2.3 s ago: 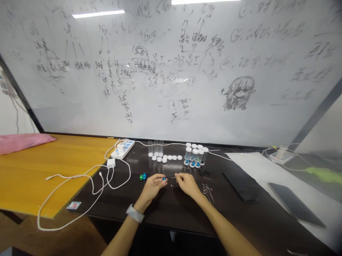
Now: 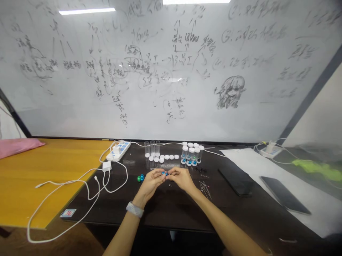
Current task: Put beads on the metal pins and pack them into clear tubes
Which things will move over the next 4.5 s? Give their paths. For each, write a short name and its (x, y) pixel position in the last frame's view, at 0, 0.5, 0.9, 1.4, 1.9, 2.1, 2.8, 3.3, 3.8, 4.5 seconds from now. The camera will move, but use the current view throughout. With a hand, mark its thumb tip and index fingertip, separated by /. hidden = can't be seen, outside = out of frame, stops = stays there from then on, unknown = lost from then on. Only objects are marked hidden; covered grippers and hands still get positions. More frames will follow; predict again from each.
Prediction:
right hand: (166, 177)/(168, 175) (167, 178)/(167, 177) (167, 176)/(166, 175) (167, 177)/(166, 172) (168, 173)/(167, 177) (170, 171)/(169, 182) (170, 176)/(169, 177) (169, 177)/(168, 176) (171, 176)/(169, 179) (171, 175)/(169, 179)

